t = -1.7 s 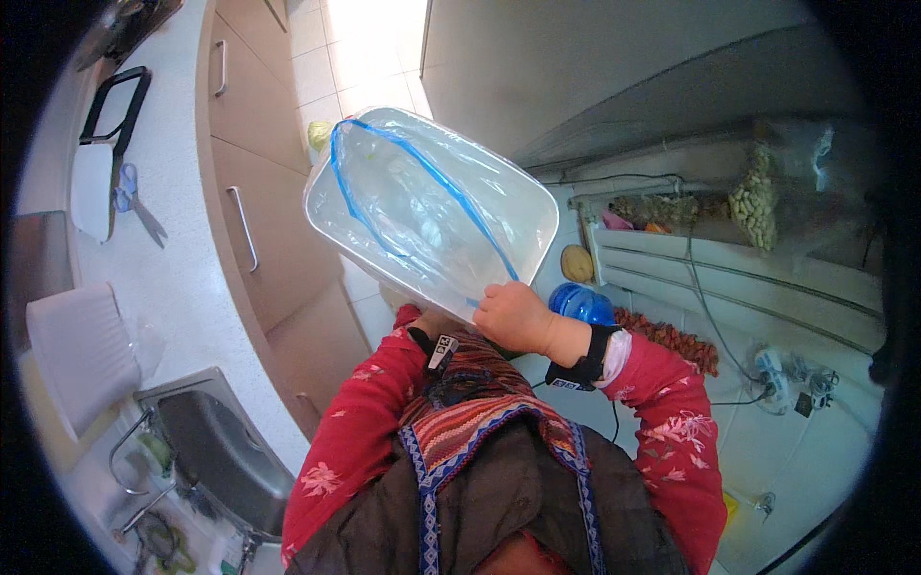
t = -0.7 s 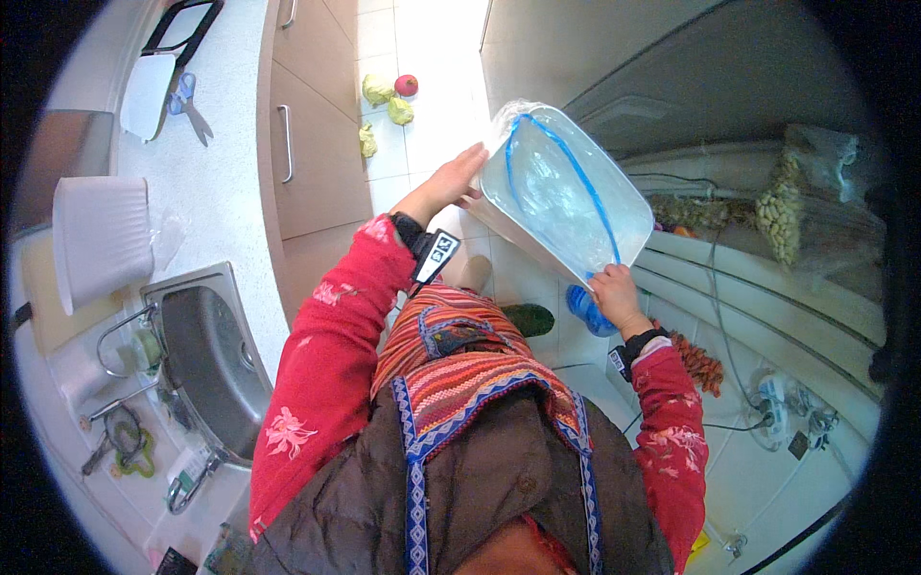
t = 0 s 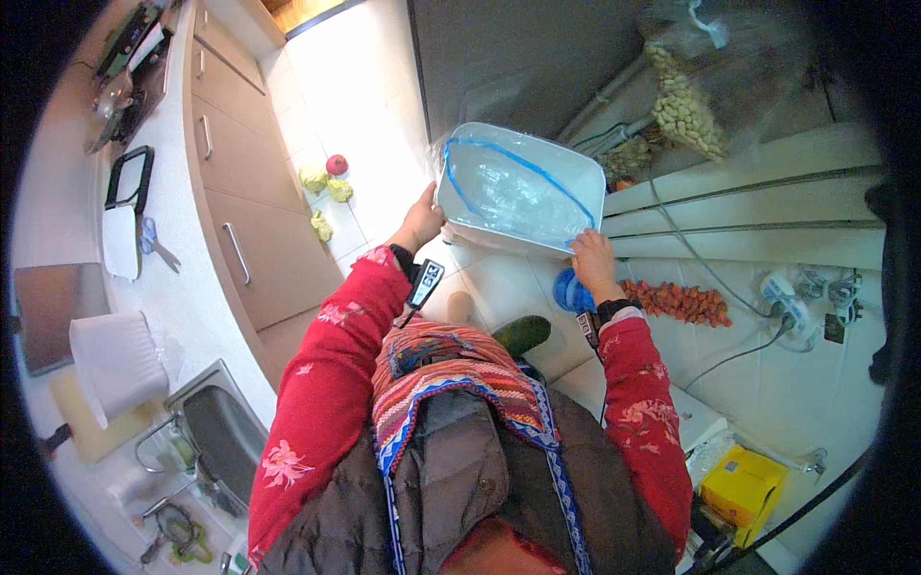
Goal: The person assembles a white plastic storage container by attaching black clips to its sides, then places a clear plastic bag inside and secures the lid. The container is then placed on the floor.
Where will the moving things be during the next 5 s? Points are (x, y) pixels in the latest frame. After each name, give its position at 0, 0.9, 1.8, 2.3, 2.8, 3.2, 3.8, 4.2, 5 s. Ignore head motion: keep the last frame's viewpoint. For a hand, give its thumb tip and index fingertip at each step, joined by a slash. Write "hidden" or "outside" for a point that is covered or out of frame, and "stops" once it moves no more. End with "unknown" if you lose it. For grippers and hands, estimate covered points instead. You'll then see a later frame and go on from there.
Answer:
white lid with hinged black frame: (124, 213) (124, 213) (111, 204) (120, 199) (186, 218) (209, 166) (428, 192) (537, 212) (600, 245)
left hand: (439, 207)/(431, 184) (138, 235)/(153, 225) (112, 222)/(117, 216) (125, 287)/(127, 262) (212, 393)/(195, 345) (237, 411)/(217, 354) (247, 264)/(277, 206) (361, 272)/(383, 209) (521, 291)/(521, 221)
right hand: (572, 259)/(573, 244) (408, 205)/(412, 204) (416, 209)/(421, 213) (331, 171)/(329, 152) (348, 169)/(340, 176) (421, 179)/(400, 194) (574, 270)/(547, 272) (636, 293)/(605, 259) (665, 267)/(636, 227)

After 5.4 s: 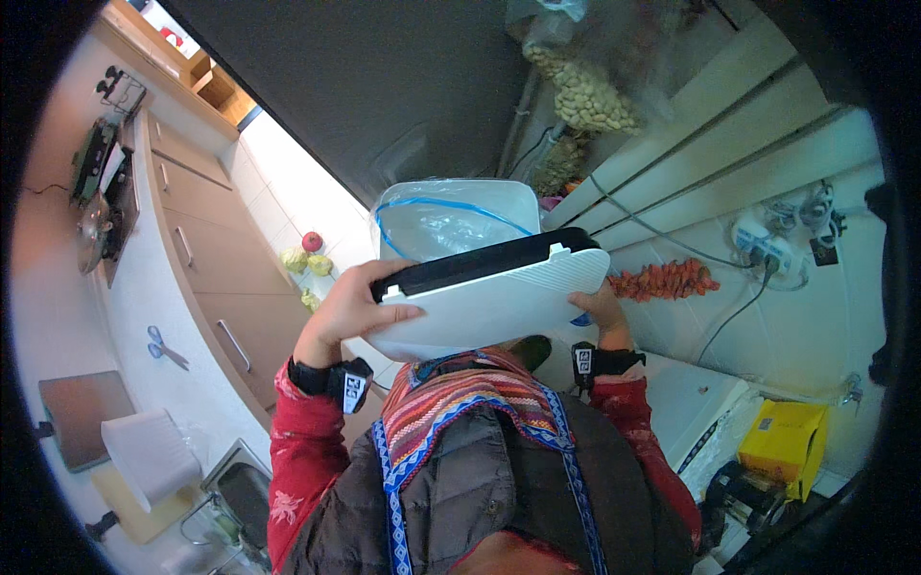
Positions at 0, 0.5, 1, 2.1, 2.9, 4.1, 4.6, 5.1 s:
white plastic bin: (455, 221) (455, 221) (413, 224) hidden hidden (579, 219) (579, 219) hidden
white lid with hinged black frame: (486, 295) (485, 287) (520, 257) (461, 239) (487, 236) (473, 245) stops
clear plastic bag with blue drawstring: (452, 227) (452, 227) (410, 221) hidden hidden hidden hidden hidden
left hand: (414, 311)/(412, 267) (384, 228)/(412, 236) (390, 226)/(378, 218) (380, 233)/(384, 235) (516, 168)/(501, 168) (509, 186)/(503, 190) (515, 194)/(505, 198) (519, 199)/(501, 193)
right hand: (570, 292)/(571, 263) (580, 285)/(570, 274) (609, 268)/(585, 266) (534, 231)/(547, 241) (530, 232)/(531, 241) (524, 235)/(526, 229) (519, 243)/(521, 243) (522, 237)/(522, 240)

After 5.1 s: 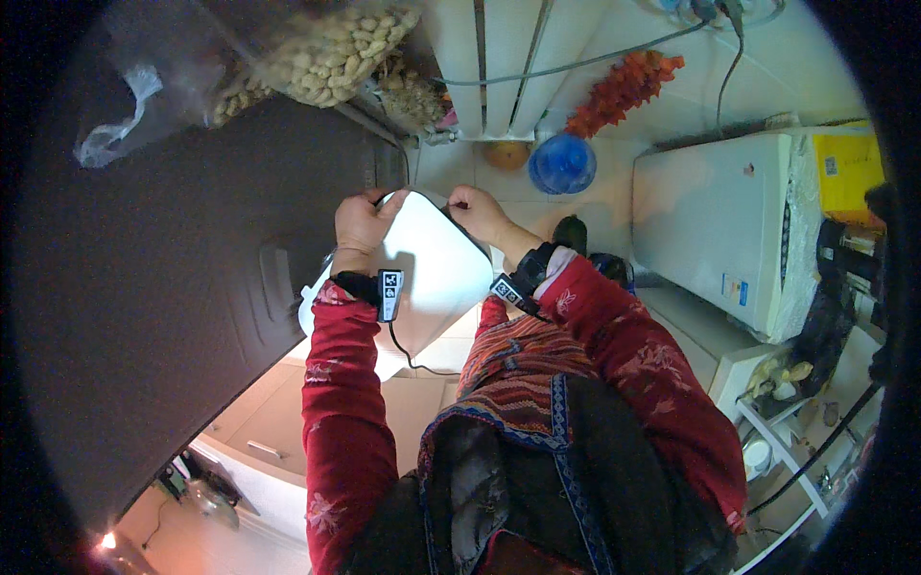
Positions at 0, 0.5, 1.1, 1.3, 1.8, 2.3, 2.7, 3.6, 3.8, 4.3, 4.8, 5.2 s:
white lid with hinged black frame: (417, 270) (392, 275) (404, 274) (405, 273) (397, 278) (394, 282) (396, 282) (391, 280) (392, 280) (384, 296) (397, 283) (403, 271)
left hand: (403, 194)/(387, 199) (350, 257)/(334, 245) (337, 328)/(352, 317) (339, 327)/(351, 320) (346, 325)/(337, 327) (377, 314)/(342, 306) (375, 316)/(340, 306) (416, 342)/(380, 328) (412, 345)/(382, 333) (398, 359)/(375, 348) (382, 346)/(359, 347) (378, 323)/(362, 329)
right hand: (449, 209)/(452, 208) (442, 216)/(454, 200) (454, 202)/(462, 181) (455, 203)/(469, 180) (425, 222)/(416, 188) (411, 286)/(381, 260) (394, 203)/(381, 172) (389, 235)/(353, 199) (396, 234)/(359, 198) (430, 275)/(443, 264) (463, 232)/(467, 205) (446, 238)/(448, 187)

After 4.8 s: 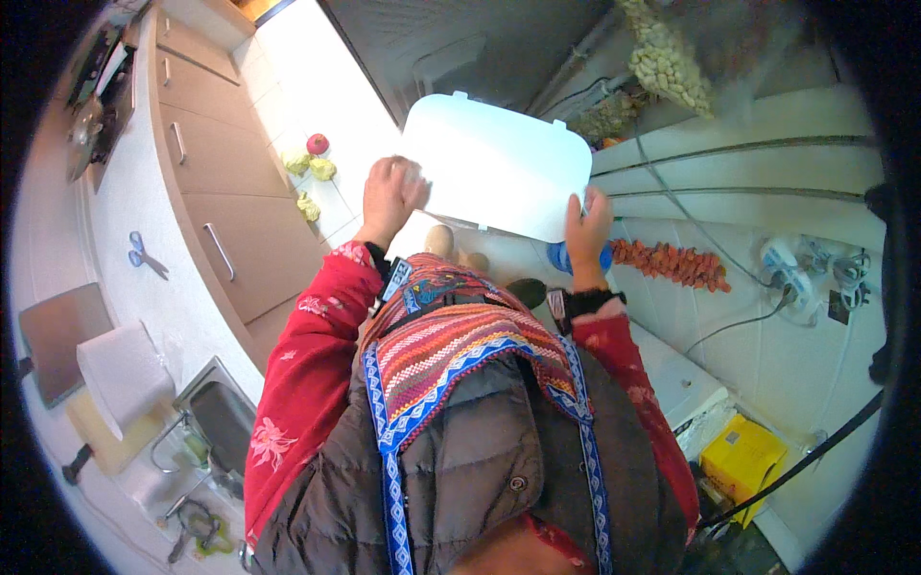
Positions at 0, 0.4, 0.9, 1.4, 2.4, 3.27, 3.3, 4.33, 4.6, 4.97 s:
white plastic bin: hidden hidden hidden hidden (492, 229) (538, 164) stops
white lid with hinged black frame: (494, 167) (493, 167) (490, 169) (487, 174) (504, 169) (564, 141) stops
left hand: (420, 182)/(408, 160) (425, 168)/(400, 159) (424, 171)/(399, 161) (424, 179)/(395, 168) (437, 178)/(417, 154) (511, 47)/(517, 54) (511, 41)/(520, 51) (507, 206)/(515, 189) (506, 204)/(507, 193) (506, 204)/(509, 199)
right hand: (561, 199)/(579, 193) (543, 189)/(583, 172) (548, 162)/(582, 148) (506, 131)/(523, 120) (565, 213)/(588, 209) (646, 203)/(637, 192) (651, 197)/(640, 188) (668, 177)/(662, 170) stops

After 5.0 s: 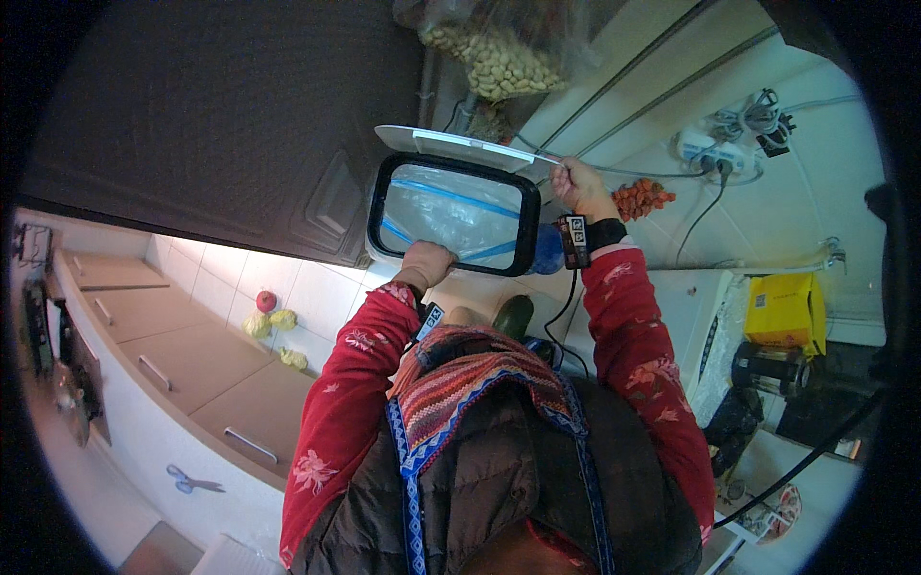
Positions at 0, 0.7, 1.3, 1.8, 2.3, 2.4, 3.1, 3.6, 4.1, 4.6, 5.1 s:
clear plastic bag with blue drawstring: (453, 214) (453, 214) (449, 218) (448, 219) (446, 220) (446, 219) (410, 231) (447, 211) (453, 217) stops
left hand: (449, 268)/(448, 262) (508, 288)/(502, 256) (498, 293)/(501, 258) (525, 284)/(506, 276) (523, 290)/(504, 283) (503, 291)/(487, 278) (399, 277)/(398, 272) (427, 285)/(434, 270) (428, 275)/(428, 272) (426, 274)/(432, 264) (420, 270)/(422, 261)
right hand: (559, 158)/(551, 158) (540, 181)/(543, 185) (538, 167)/(546, 160) (510, 211)/(526, 166) (513, 202)/(526, 169) (511, 204)/(525, 167) (397, 186)/(395, 186) (454, 263)/(460, 249) (497, 291)/(500, 279) (494, 287)/(500, 277) (496, 281)/(500, 271)

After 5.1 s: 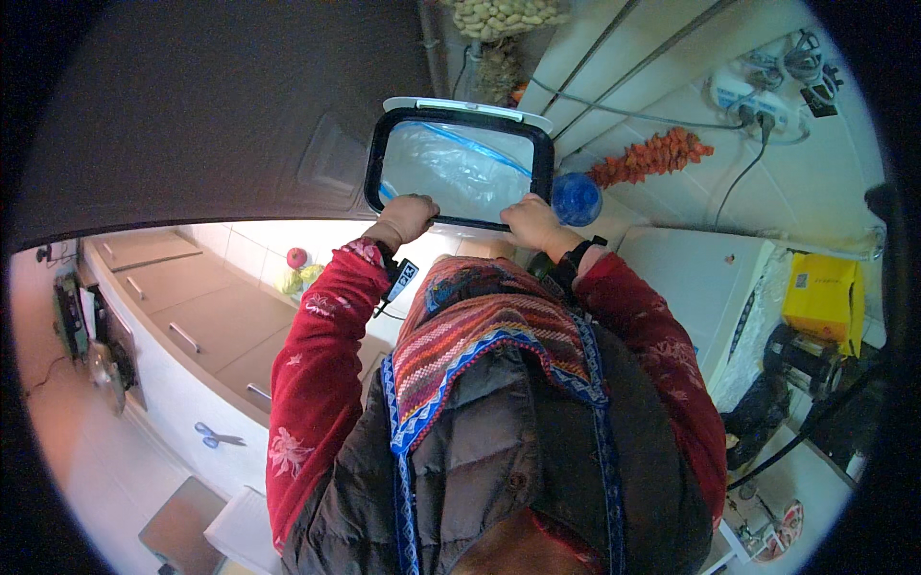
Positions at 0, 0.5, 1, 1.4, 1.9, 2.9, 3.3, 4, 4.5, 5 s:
right hand: (510, 234)/(514, 224) (516, 232)/(516, 222) (515, 228)/(517, 224) (514, 233)/(516, 233) (512, 237)/(517, 231) (503, 243)/(515, 226) (454, 218)/(463, 221) (449, 215)/(453, 215) (474, 241)/(480, 235) (484, 241)/(485, 238)

